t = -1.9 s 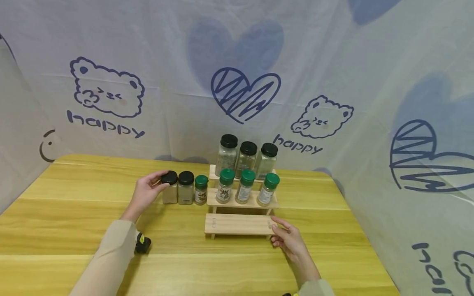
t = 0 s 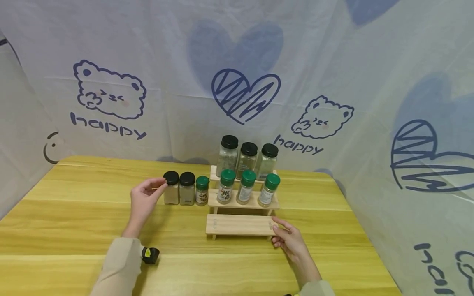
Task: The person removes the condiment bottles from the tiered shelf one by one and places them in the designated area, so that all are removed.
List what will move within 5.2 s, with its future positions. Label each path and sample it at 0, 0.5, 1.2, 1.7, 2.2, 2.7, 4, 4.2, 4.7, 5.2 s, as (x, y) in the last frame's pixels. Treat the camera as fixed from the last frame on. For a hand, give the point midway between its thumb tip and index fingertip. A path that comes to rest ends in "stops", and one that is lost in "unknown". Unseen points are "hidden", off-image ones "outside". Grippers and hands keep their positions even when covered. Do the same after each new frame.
green-capped bottle with bold black lettering: (226, 187) (226, 187) (226, 187) (226, 187) (226, 187) (225, 186) (217, 184) (214, 184) (206, 184) (203, 186)
left hand: (169, 180) (182, 184) (201, 186) (215, 182) (221, 176) (225, 174) (218, 172) (214, 172) (206, 172) (203, 175)

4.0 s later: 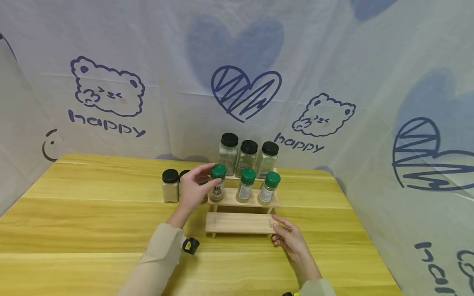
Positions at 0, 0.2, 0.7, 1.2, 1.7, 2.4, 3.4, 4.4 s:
green-capped bottle with bold black lettering: (217, 183) (214, 183) (205, 182) (203, 184) (200, 185) (199, 189) (201, 198) (201, 200)
left hand: (218, 170) (214, 170) (206, 171) (202, 173) (198, 174) (198, 180) (201, 187) (201, 190)

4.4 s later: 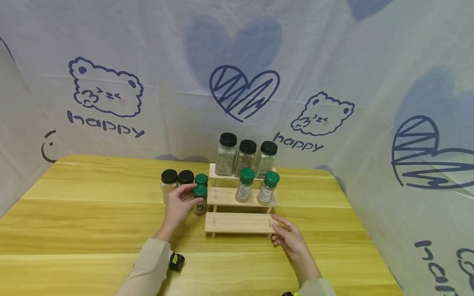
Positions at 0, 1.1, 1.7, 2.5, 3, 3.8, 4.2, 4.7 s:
left hand: (200, 190) (197, 191) (200, 191) (210, 189) (219, 186) (233, 178) (238, 174) (244, 171)

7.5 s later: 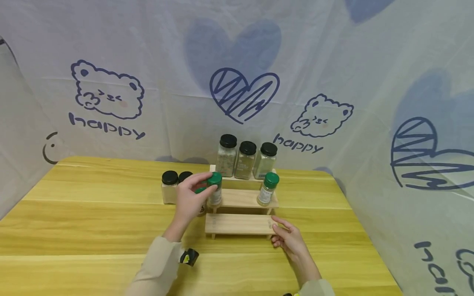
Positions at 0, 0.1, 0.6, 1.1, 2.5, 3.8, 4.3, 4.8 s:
green-capped bottle with white label: (215, 189) (212, 190) (202, 193) (193, 195) (186, 200) stops
left hand: (214, 178) (213, 179) (201, 182) (192, 184) (187, 190) (187, 185) (196, 188) (209, 189)

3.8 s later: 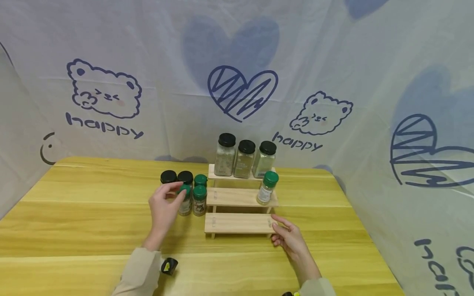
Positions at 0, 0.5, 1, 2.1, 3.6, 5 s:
left hand: (186, 184) (195, 187) (209, 188) (237, 191) (266, 175) (269, 179)

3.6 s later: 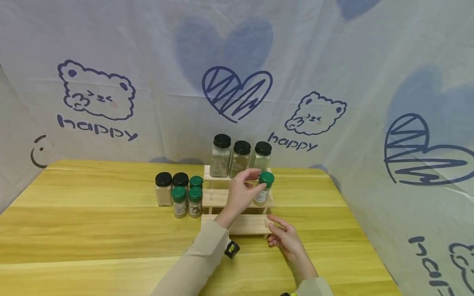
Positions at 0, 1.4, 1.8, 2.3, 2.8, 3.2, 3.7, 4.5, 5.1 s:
green-capped bottle with white label: (263, 188) (263, 189) (259, 188) (254, 192) (247, 192) (242, 194) (231, 196) (212, 196) (198, 197)
left hand: (261, 176) (264, 179) (260, 178) (254, 180) (245, 181) (238, 182) (229, 183) (210, 184) (196, 185)

